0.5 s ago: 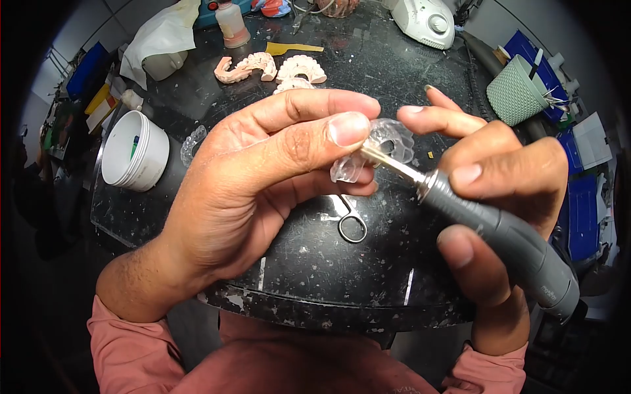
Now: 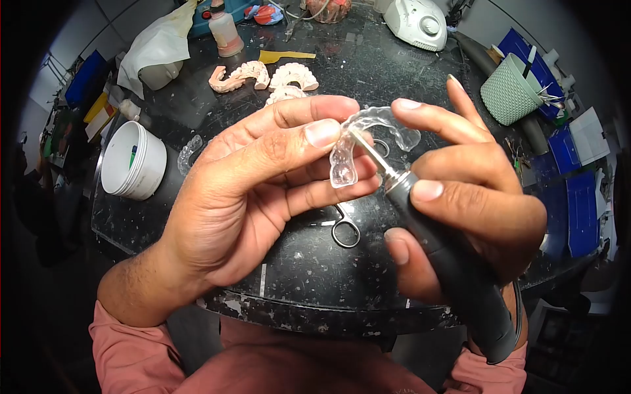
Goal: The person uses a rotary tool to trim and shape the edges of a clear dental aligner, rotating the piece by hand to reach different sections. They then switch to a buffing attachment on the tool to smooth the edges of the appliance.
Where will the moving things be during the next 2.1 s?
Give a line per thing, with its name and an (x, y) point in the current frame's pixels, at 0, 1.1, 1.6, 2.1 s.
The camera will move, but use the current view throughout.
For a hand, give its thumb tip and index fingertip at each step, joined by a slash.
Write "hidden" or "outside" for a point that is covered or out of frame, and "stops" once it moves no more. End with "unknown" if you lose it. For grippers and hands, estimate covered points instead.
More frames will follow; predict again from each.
left hand: (310, 116)/(344, 104) (310, 122)/(338, 100) (320, 132)/(340, 98) (320, 136)/(339, 101)
right hand: (384, 240)/(437, 182) (380, 219)/(429, 163) (381, 225)/(431, 171) (384, 219)/(419, 168)

